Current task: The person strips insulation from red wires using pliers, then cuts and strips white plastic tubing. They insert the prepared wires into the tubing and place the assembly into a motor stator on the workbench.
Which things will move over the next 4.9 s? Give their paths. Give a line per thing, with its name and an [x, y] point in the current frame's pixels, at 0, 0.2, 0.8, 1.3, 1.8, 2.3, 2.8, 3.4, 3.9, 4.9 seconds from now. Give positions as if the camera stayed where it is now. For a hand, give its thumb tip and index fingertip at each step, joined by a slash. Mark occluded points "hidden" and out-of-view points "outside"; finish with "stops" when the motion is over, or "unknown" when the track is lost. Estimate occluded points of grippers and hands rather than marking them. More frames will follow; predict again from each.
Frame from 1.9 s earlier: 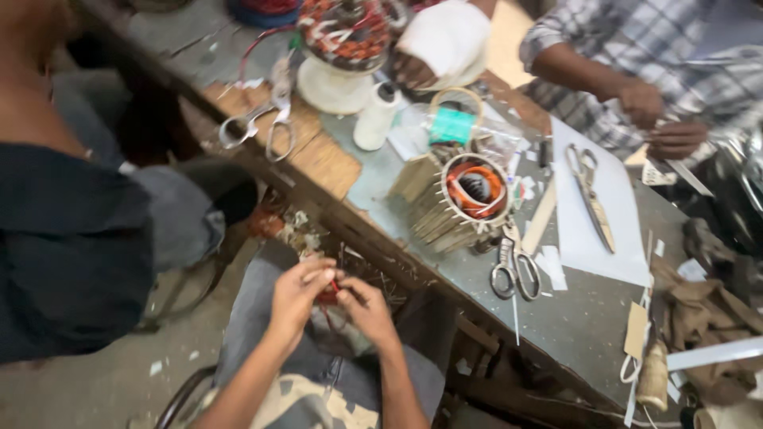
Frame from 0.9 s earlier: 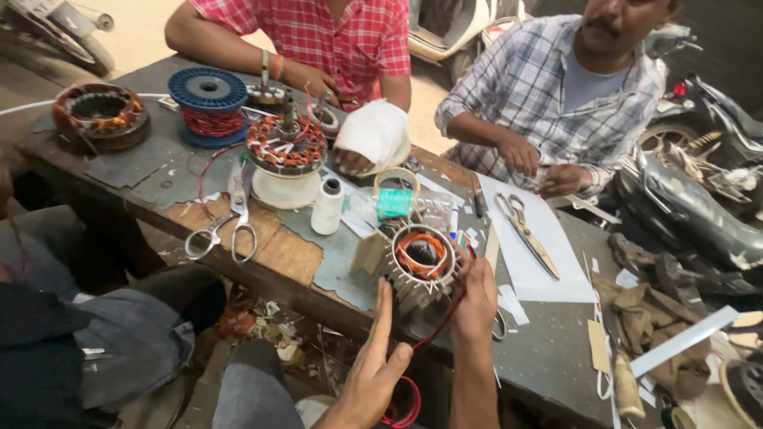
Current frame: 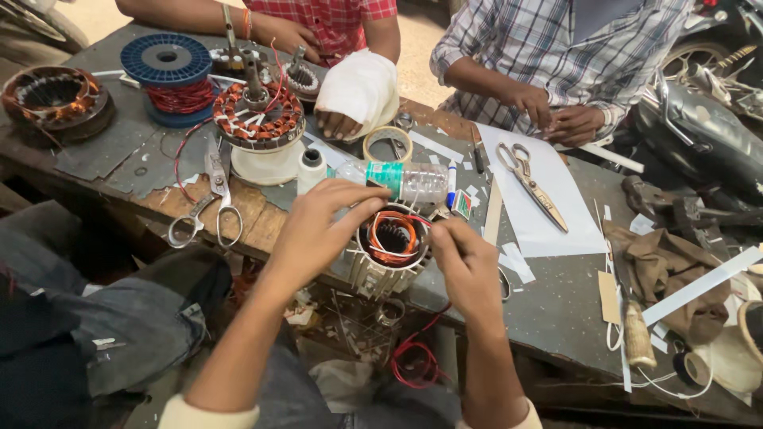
long red and black wire: [415, 357] [410, 357] [397, 338] [401, 337] [481, 370] [458, 361] [450, 411] [496, 405] [478, 398] [400, 347]
left hand: [371, 206]/[378, 193] [392, 207]/[398, 193] [395, 211]/[397, 201] [391, 209]/[392, 197] [386, 216]/[386, 204] [392, 218]/[392, 204] [543, 359]/[553, 318] [474, 370]/[497, 376] [470, 368]/[479, 382] [387, 336]/[404, 340]
right hand: [438, 231]/[432, 245] [425, 217]/[423, 234] [419, 212]/[420, 225] [443, 233]/[443, 222] [479, 271]/[479, 266] [492, 275]/[498, 273] [543, 379]/[542, 359] [567, 312]/[576, 304] [547, 301]/[554, 291] [455, 370]/[451, 358]

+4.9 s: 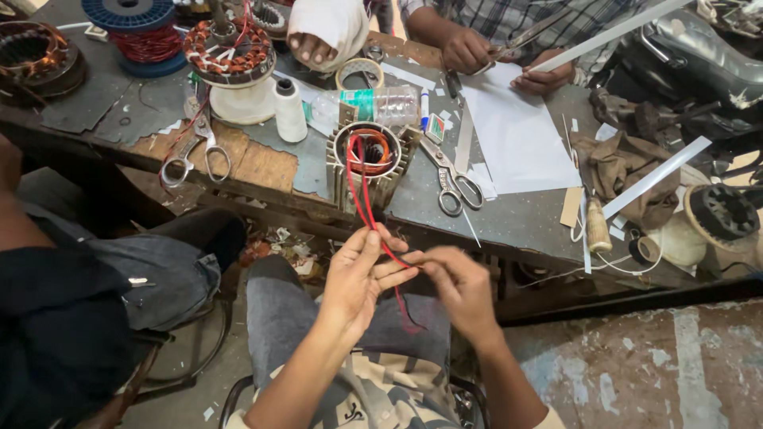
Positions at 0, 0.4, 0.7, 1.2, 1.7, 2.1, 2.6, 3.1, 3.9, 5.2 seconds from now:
long red and black wire: [384, 244] [384, 257] [375, 262] [368, 249] [373, 252] [377, 288] [374, 296] [379, 305] [367, 301] [365, 308]
large steel scissors with dark handles: [447, 173] [443, 170] [463, 168] [477, 306] [418, 345] [417, 329] [413, 322] [414, 327] [407, 321] [415, 325]
left hand: [371, 234]/[386, 237] [362, 243]/[378, 248] [350, 249]/[367, 255] [340, 249]/[358, 256] [362, 292]/[362, 301] [370, 334]/[361, 332] [354, 332]/[357, 332] [360, 344]/[355, 342] [388, 322]/[393, 302] [393, 341]/[396, 321]
right hand: [434, 259]/[430, 251] [457, 196]/[459, 174] [478, 199]/[483, 159] [454, 344]/[472, 298] [460, 397]/[402, 347] [449, 335]/[385, 322] [490, 386]/[382, 314] [463, 386]/[383, 324] [428, 378]/[386, 311] [423, 390]/[391, 305]

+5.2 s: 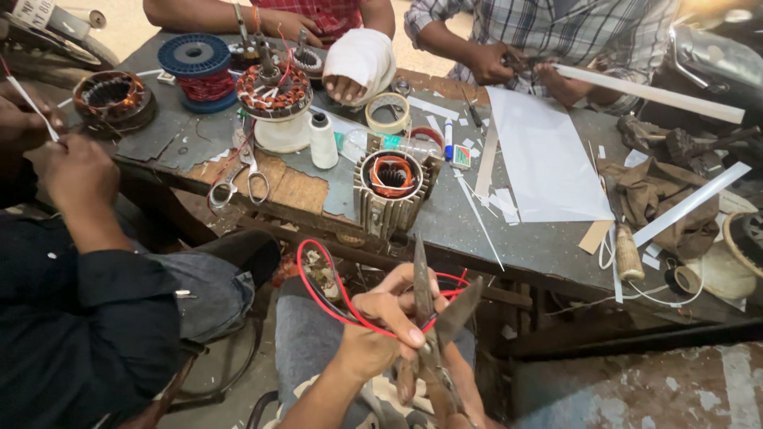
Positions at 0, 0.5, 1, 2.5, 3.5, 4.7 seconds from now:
long red and black wire: [381, 324] [380, 321] [381, 319] [398, 275] [472, 337] [445, 334]
short red and black wire piece: hidden hidden hidden hidden [408, 252] [475, 191]
large steel scissors with dark handles: [432, 346] [430, 347] [430, 345] [538, 244] [492, 207] [492, 207]
left hand: [407, 357]/[411, 338] [413, 350]/[411, 332] [411, 343]/[409, 328] [374, 279]/[377, 277] [476, 305]/[477, 302] [433, 339]/[434, 336]
right hand: [438, 412]/[411, 328] [443, 420]/[411, 333] [456, 416]/[414, 326] [502, 261]/[534, 223] [505, 320]/[489, 322] [448, 341]/[460, 334]

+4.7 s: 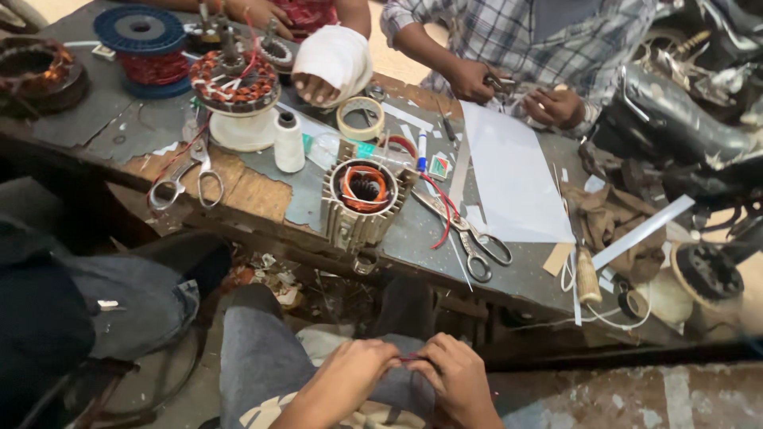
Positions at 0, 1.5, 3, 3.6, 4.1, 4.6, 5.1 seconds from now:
long red and black wire: [408, 359] [369, 325] [341, 318] [371, 325] [386, 344] [372, 344] [366, 341]
left hand: [396, 365]/[397, 361] [242, 315]/[255, 321] [327, 312]/[346, 312] [369, 332]/[363, 328] [370, 331]/[371, 350] [367, 327]/[367, 349] [344, 311]/[358, 310]
right hand: [410, 365]/[423, 358] [505, 338]/[495, 337] [360, 351]/[356, 330] [368, 350]/[372, 342] [372, 348]/[381, 328] [377, 347]/[378, 334] [381, 339]/[382, 329]

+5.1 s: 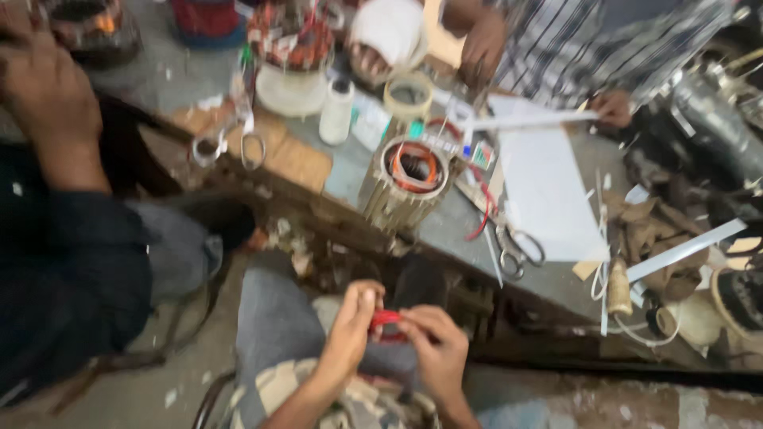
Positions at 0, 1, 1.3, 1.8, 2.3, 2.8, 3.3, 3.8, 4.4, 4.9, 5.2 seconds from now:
long red and black wire: [387, 324] [427, 306] [425, 308] [410, 312] [405, 319] [397, 318] [369, 287] [375, 283] [392, 289] [395, 311] [399, 314]
left hand: [369, 291]/[381, 292] [404, 323]/[401, 305] [396, 321]/[402, 309] [393, 317]/[384, 286] [385, 322]/[401, 292] [377, 316]/[386, 293] [351, 286]/[355, 273] [361, 283]/[365, 274] [377, 295]/[375, 281] [391, 310]/[394, 299] [380, 306]/[396, 298]
right hand: [403, 324]/[405, 314] [450, 304]/[450, 293] [447, 305]/[447, 294] [427, 313]/[428, 305] [415, 321]/[417, 311] [428, 315]/[428, 305] [430, 324]/[433, 307] [415, 335]/[410, 325] [385, 332]/[389, 323] [392, 300]/[396, 292] [396, 299]/[401, 292]

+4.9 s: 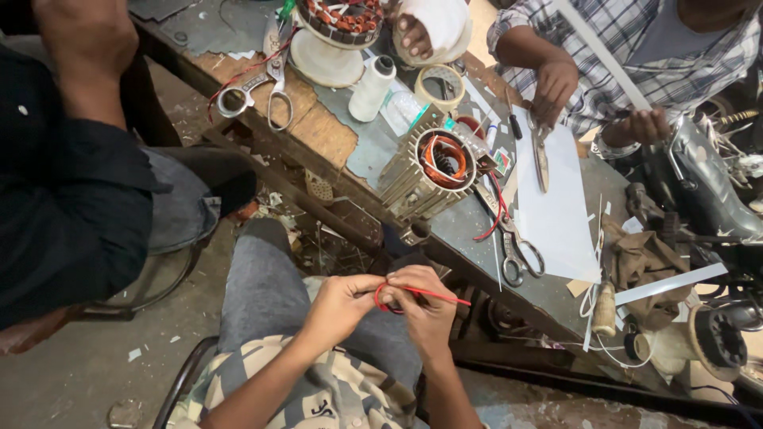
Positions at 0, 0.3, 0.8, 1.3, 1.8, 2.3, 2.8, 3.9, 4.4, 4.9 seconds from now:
long red and black wire: [391, 297] [394, 300] [393, 302] [393, 307] [390, 301] [380, 287] [380, 288] [377, 292] [370, 283] [380, 287]
left hand: [387, 295]/[390, 285] [377, 290]/[392, 285] [380, 292]/[387, 286] [379, 293]/[387, 288] [375, 282]/[384, 283] [366, 271]/[372, 264] [368, 278]/[371, 270] [369, 277]/[377, 269] [358, 269]/[363, 257] [364, 277]/[369, 266]
right hand: [390, 286]/[396, 279] [394, 286]/[401, 280] [403, 287]/[403, 280] [436, 277]/[438, 256] [405, 283]/[403, 261] [398, 296]/[414, 269] [380, 304]/[383, 294] [389, 296]/[389, 292] [384, 303]/[370, 288] [387, 298]/[379, 288]

